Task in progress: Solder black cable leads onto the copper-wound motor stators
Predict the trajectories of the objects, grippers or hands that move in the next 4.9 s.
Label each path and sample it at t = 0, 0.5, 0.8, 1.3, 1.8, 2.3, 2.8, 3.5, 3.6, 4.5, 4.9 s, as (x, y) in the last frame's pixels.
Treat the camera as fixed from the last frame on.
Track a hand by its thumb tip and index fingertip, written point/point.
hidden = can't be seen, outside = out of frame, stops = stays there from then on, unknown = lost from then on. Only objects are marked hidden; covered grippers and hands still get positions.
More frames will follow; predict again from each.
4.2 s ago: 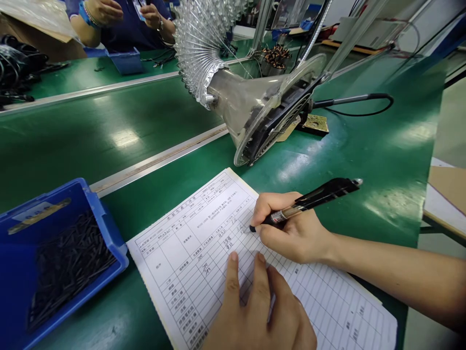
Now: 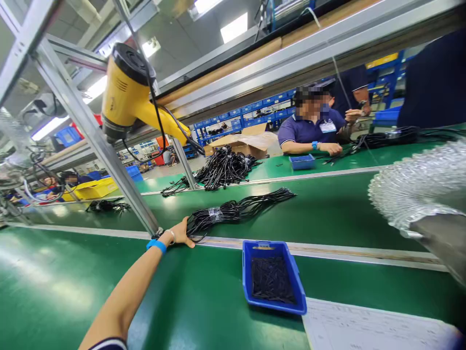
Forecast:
tied bundle of black cables: (227, 212) (225, 208) (218, 210) (215, 218) stops
left hand: (193, 240)/(190, 223) (194, 200)/(193, 193) (186, 214)/(182, 204) unknown

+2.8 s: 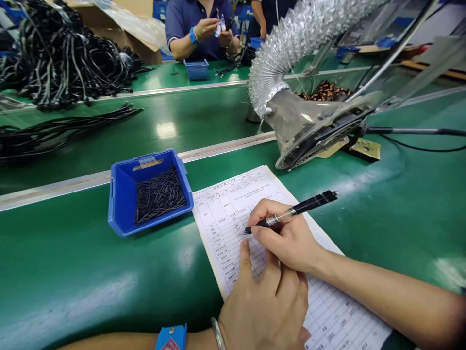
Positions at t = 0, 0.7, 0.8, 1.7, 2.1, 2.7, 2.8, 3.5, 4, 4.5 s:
black ballpoint pen: (293, 211) (298, 218) (297, 217) (313, 197) (321, 201) (315, 211) stops
left hand: (313, 325)/(302, 272) (308, 320)/(299, 276) (308, 318)/(299, 273) (315, 313)/(299, 274) (328, 320)/(310, 274) (305, 307)/(313, 280) unknown
right hand: (258, 229)/(255, 230) (261, 232)/(260, 237) (261, 232)/(259, 237) (276, 211)/(285, 217) (279, 215)/(279, 216) (281, 224)/(277, 225) (282, 224)/(277, 225) (283, 225)/(278, 226) stops

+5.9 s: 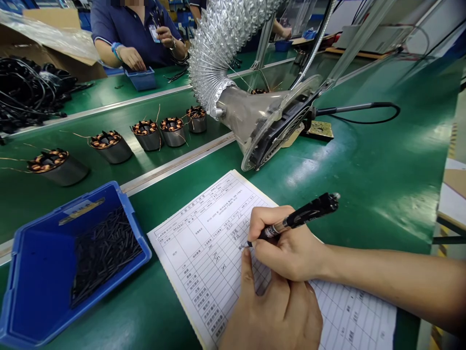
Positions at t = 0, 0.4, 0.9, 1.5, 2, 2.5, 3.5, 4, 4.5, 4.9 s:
black ballpoint pen: (293, 220) (294, 218) (296, 218) (298, 220) (297, 216) stops
left hand: (295, 296)/(305, 280) (294, 296)/(307, 279) (295, 297)/(308, 281) (294, 295)/(306, 280) (294, 306)/(303, 279) (295, 306)/(305, 280) (293, 304)/(304, 278) (295, 303)/(304, 277) (295, 305)/(304, 278) (293, 307)/(303, 279)

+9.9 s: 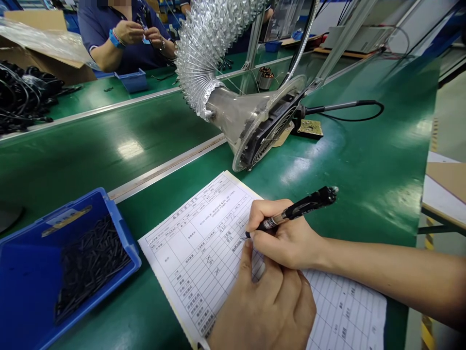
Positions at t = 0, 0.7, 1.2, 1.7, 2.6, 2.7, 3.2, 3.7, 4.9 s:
left hand: (290, 306)/(300, 273) (287, 304)/(299, 276) (288, 306)/(298, 272) (291, 306)/(298, 272) (292, 311)/(300, 277) (290, 308)/(300, 276) (290, 306)/(298, 273) (291, 308)/(299, 274) (309, 326)/(299, 273)

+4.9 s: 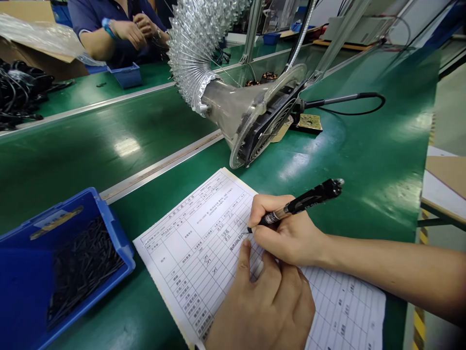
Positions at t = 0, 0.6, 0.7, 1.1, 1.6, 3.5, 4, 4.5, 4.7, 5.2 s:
black ballpoint pen: (296, 206) (301, 204) (297, 201) (294, 206) (295, 207) (297, 199) (299, 200) (313, 191) (306, 196) (293, 199)
left hand: (308, 324)/(298, 271) (315, 324)/(298, 271) (301, 305)/(299, 270) (297, 301)/(299, 270) (303, 304)/(299, 270) (292, 314)/(294, 289) (294, 316)/(296, 290) (290, 322)/(289, 297) (288, 315)/(281, 282) (282, 332)/(275, 300)
right hand: (263, 230)/(265, 233) (264, 228)/(267, 231) (264, 227)/(266, 230) (263, 229)/(264, 232) (263, 229)/(263, 233) (263, 222)/(264, 227) (263, 221)/(265, 226) (264, 211)/(266, 210) (262, 216)/(271, 221) (252, 224)/(253, 218)

